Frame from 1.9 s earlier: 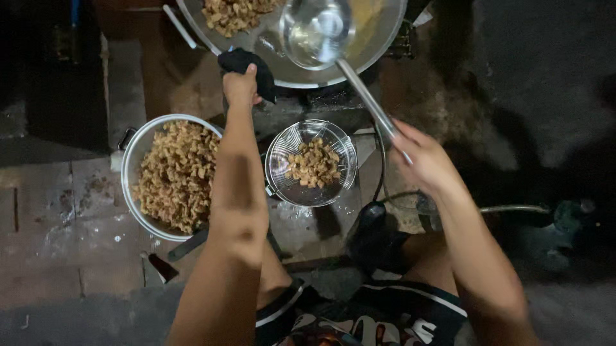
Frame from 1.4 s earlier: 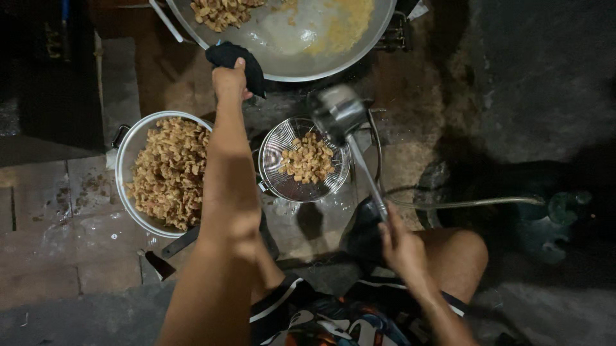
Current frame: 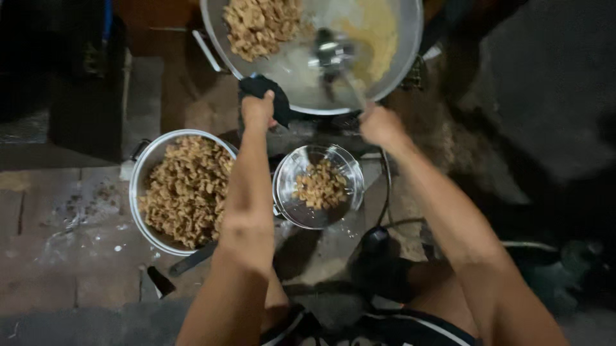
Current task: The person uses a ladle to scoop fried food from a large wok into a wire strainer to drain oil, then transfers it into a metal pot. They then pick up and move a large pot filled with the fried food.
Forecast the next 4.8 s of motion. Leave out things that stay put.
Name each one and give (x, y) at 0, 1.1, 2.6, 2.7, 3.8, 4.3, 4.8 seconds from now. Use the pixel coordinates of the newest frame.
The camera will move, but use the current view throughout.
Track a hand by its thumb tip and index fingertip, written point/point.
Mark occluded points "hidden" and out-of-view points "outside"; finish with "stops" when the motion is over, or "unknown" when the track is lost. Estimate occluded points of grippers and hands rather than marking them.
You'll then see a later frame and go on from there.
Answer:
long-handled steel ladle: (341, 69) (367, 174) (318, 78) (314, 78) (368, 180) (384, 102) (340, 66)
large metal wok: (312, 40) (312, 62) (307, 37) (308, 32) (316, 63) (309, 50) (308, 43)
left hand: (272, 94)/(269, 110) (274, 95)/(270, 108) (271, 93)/(267, 111) (270, 91)/(267, 104) (274, 92)/(271, 107) (269, 93)/(266, 110) (268, 94)/(253, 104)
right hand: (364, 123)/(366, 121) (406, 263)/(413, 239) (347, 122)/(349, 122) (347, 117)/(345, 118) (400, 262)/(408, 241) (433, 198)/(424, 186) (356, 117)/(360, 110)

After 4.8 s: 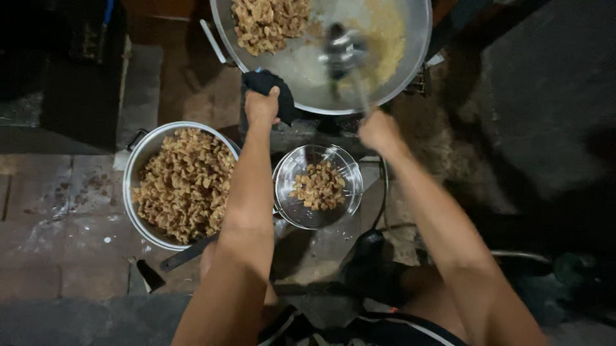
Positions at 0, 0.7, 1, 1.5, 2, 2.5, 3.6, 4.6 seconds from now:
long-handled steel ladle: (351, 67) (378, 132) (374, 170) (384, 186) (377, 79) (328, 69) (356, 190) (363, 53)
large metal wok: (321, 40) (329, 56) (327, 58) (328, 59) (327, 54) (323, 37) (326, 54) (323, 47)
right hand: (362, 120)/(367, 113) (417, 235)/(426, 207) (412, 272)/(419, 244) (409, 276)/(405, 258) (412, 153)/(414, 139) (356, 119)/(359, 111) (405, 280)/(405, 251) (388, 108)/(394, 111)

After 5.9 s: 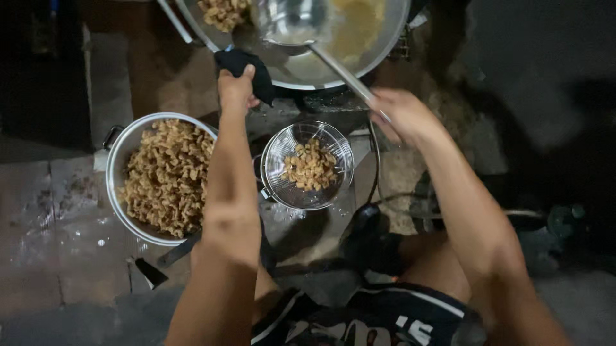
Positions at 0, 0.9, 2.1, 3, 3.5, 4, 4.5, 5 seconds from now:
long-handled steel ladle: (306, 38) (362, 146) (331, 40) (367, 132) (365, 152) (364, 78) (321, 48) (342, 68)
large metal wok: (294, 25) (306, 40) (298, 13) (311, 36) (309, 38) (304, 25) stops
right hand: (372, 103)/(364, 101) (413, 245)/(419, 220) (351, 98)/(356, 92) (421, 239)/(428, 208) (412, 249)/(416, 221) (418, 176)/(414, 159) (343, 105)/(347, 102) (405, 170)/(402, 142)

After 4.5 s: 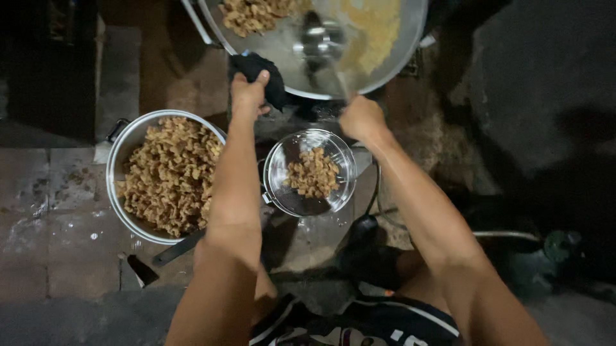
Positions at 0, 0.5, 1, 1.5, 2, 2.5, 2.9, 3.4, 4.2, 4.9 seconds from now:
long-handled steel ladle: (327, 58) (348, 79) (359, 158) (381, 166) (361, 38) (311, 50) (325, 45) (349, 75) (369, 168) (370, 67)
large metal wok: (312, 32) (312, 33) (313, 41) (315, 40) (309, 20) (305, 21) (312, 20) (311, 23) (316, 43) (311, 11)
right hand: (347, 114)/(352, 111) (408, 181)/(406, 153) (418, 260)/(421, 228) (419, 255)/(423, 228) (382, 104)/(385, 88) (352, 87)/(354, 95) (342, 103)/(343, 97) (419, 164)/(408, 147) (421, 272)/(425, 242) (406, 164)/(399, 162)

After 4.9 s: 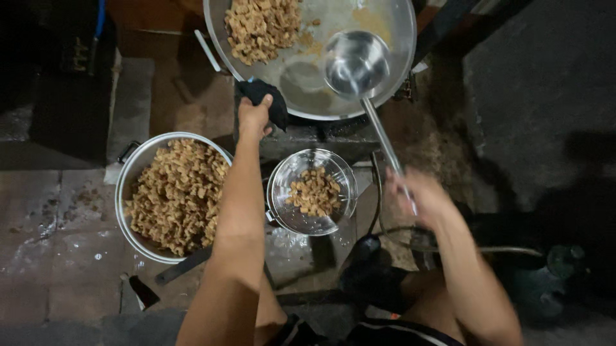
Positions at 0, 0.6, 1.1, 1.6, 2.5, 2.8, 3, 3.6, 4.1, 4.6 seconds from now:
long-handled steel ladle: (363, 91) (313, 88) (368, 127) (361, 180) (354, 67) (316, 77) (303, 76) (362, 164) (362, 174) (383, 143)
large metal wok: (310, 43) (305, 47) (316, 58) (316, 58) (310, 45) (310, 46) (306, 46) (317, 70) (314, 71) (313, 60)
right hand: (398, 179)/(392, 177) (340, 130)/(339, 131) (412, 225)/(416, 195) (411, 282)/(415, 249) (367, 113)/(371, 107) (334, 125)/(333, 123) (349, 122)/(348, 115) (415, 272)/(419, 235) (413, 280)/(421, 245) (431, 232)/(420, 218)

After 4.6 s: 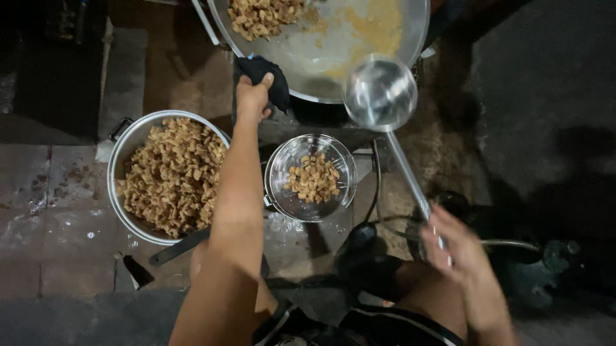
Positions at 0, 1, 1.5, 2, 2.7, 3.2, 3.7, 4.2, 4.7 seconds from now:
long-handled steel ladle: (388, 125) (359, 32) (350, 24) (314, 47) (365, 148) (373, 167) (392, 92) (292, 40) (372, 33)
black and green pot-holder cloth: (265, 76) (263, 72) (266, 70) (264, 74) (268, 74) (270, 78) (245, 130) (242, 124) (246, 122)
large metal wok: (319, 34) (311, 15) (317, 14) (314, 12) (317, 35) (322, 43) outside stops
left hand: (271, 74)/(260, 77) (269, 69)/(259, 68) (271, 72)/(260, 76) (272, 71)/(261, 71) (274, 71)/(263, 75) (277, 77)/(264, 80) (239, 131)/(239, 131) (248, 124)/(238, 124) (245, 122)/(238, 115)
right hand: (431, 216)/(420, 202) (364, 80)/(361, 76) (373, 70)/(372, 77) (353, 93)/(349, 95) (420, 253)/(426, 220) (415, 277)/(425, 245) (420, 192)/(420, 170) (365, 94)/(347, 69) (404, 91)/(408, 73)

